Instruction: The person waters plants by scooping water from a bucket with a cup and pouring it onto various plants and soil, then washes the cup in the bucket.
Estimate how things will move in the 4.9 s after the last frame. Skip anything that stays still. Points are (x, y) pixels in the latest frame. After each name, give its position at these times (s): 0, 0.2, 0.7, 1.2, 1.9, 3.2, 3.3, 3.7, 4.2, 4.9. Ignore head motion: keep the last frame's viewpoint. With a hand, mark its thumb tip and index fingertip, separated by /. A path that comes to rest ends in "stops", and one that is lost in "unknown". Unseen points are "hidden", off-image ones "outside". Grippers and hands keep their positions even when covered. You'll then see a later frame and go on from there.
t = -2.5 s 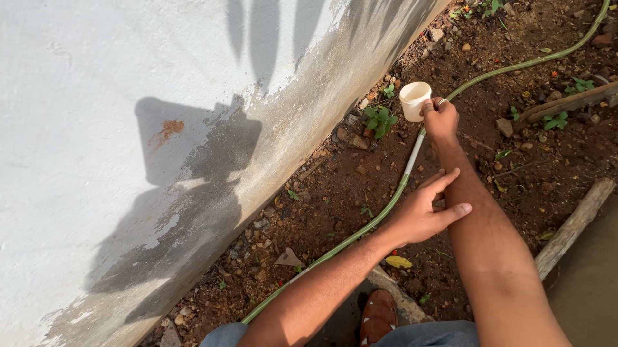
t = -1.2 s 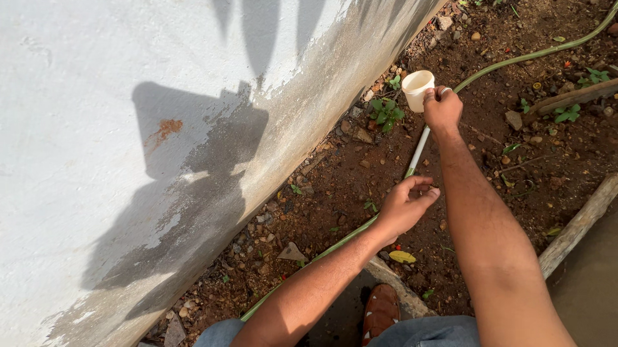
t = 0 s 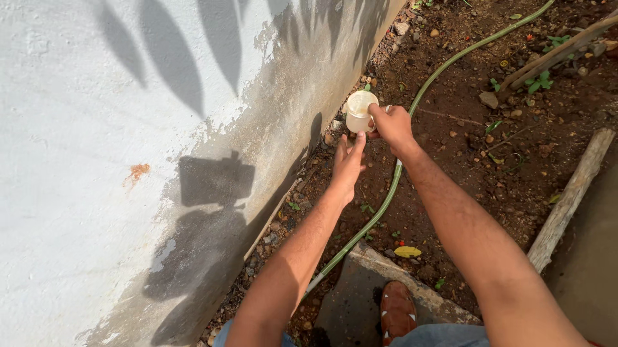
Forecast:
small white plastic cup: (361, 111) (358, 113) (355, 86) (322, 77) (325, 78) (347, 73) (346, 72) (344, 68) (345, 70) (348, 62)
left hand: (363, 137)/(345, 135) (348, 117)/(328, 120) (354, 87)/(352, 84) (322, 73)/(317, 71) (328, 77)/(317, 73) (349, 77)/(333, 68) (349, 73)/(331, 65) (347, 71)/(329, 62) (348, 73)/(329, 62) (352, 65)/(333, 57)
right hand: (372, 107)/(372, 123) (368, 110)/(366, 127) (364, 92)/(367, 106) (418, 79)/(414, 83) (385, 164)/(387, 161) (383, 157)/(381, 124) stops

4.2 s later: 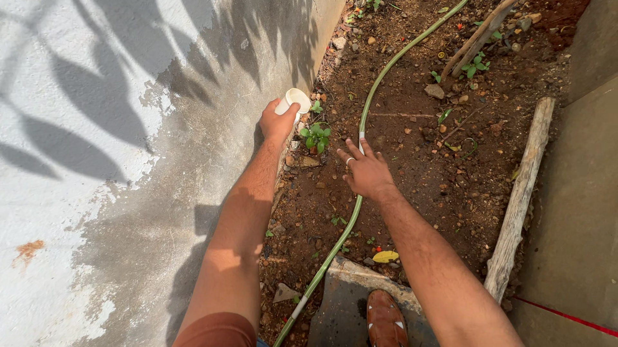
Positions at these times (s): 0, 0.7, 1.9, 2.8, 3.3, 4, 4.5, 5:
small white plastic cup: (295, 104) (295, 97) (293, 103) (296, 141) (313, 193) (319, 192) (386, 189) (434, 210)
left hand: (297, 108)/(278, 100) (299, 99)/(280, 95) (299, 105)/(279, 100) (289, 141)/(285, 136) (311, 198)/(302, 183) (312, 196)/(309, 182) (384, 192)/(382, 182) (429, 218)/(412, 201)
right hand: (348, 180)/(340, 150) (346, 178)/(341, 151) (343, 174)/(341, 148) (348, 166)/(344, 148) (352, 175)/(345, 156) (377, 186)/(371, 169) (465, 240)/(462, 205) (441, 231)/(446, 223)

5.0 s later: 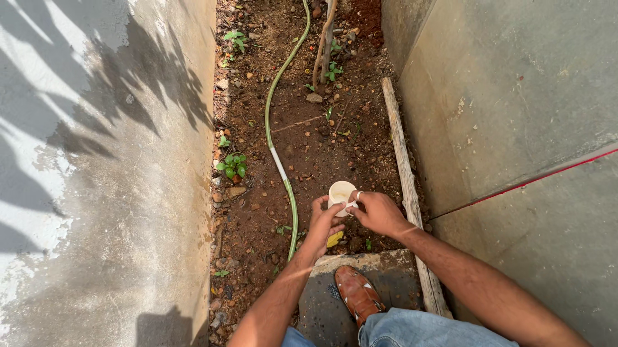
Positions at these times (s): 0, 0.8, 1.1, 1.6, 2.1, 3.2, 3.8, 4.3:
small white plastic cup: (342, 198) (332, 127) (326, 90) (316, 165) (305, 95) (122, 165) outside outside
left hand: (339, 205)/(327, 198) (245, 274)/(250, 273) (249, 225)/(258, 221) (298, 139)/(301, 142) (300, 66)/(309, 74) (140, 168)/(141, 166) outside outside
right hand: (351, 211)/(353, 203) (335, 124)/(336, 120) (331, 96)/(331, 87) (313, 157)/(315, 155) (305, 73)/(308, 72) (141, 173)/(139, 158) outside outside

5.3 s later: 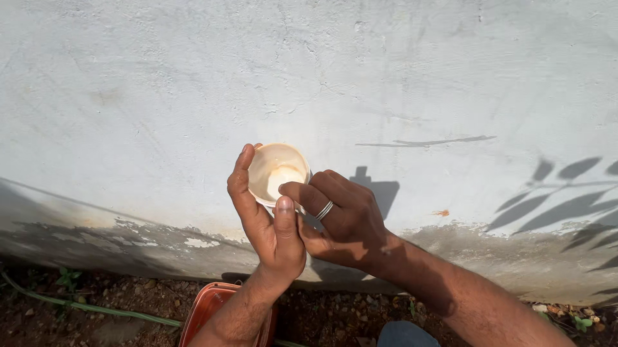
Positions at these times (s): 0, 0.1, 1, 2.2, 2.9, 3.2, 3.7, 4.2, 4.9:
small white plastic cup: (278, 175) (229, 192) (130, 269) (114, 332) (253, 324) (260, 301) (206, 295) stops
orange square plastic bucket: (227, 320) (227, 320) (227, 320) (227, 320) (227, 320) (215, 293) (178, 291) (138, 275) (14, 269)
left hand: (283, 200)/(247, 153) (246, 210)/(214, 166) (155, 276)/(124, 250) outside (218, 336)/(218, 336) (232, 342)/(231, 334) (213, 346)/(213, 340) (185, 345)/(200, 339) (190, 327)/(196, 339)
right hand: (288, 216)/(288, 191) (267, 222)/(257, 203) (178, 288)/(170, 268) (112, 337)/(108, 326) (267, 333)/(272, 321) (276, 315)/(282, 297) (263, 281)/(269, 283) (261, 283)/(264, 286) (214, 312)/(210, 272)

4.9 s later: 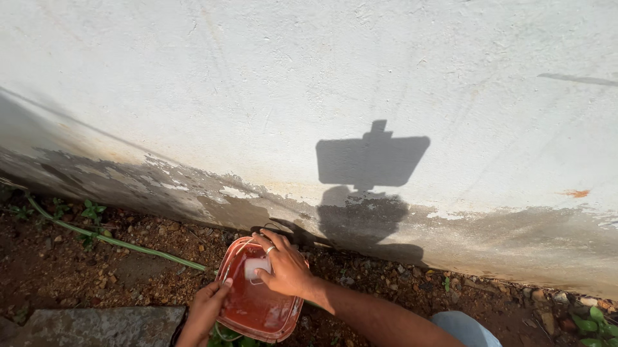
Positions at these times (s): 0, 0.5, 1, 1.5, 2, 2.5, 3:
small white plastic cup: (257, 269) (257, 269) (264, 285) (356, 312) outside outside outside
left hand: (227, 282)/(230, 294) (239, 268)/(239, 285) (266, 265)/(259, 281) (374, 299)/(371, 314) outside outside outside
right hand: (258, 275)/(258, 235) (253, 273)/(243, 266) (270, 269)/(269, 264) (360, 331)/(357, 315) outside outside outside

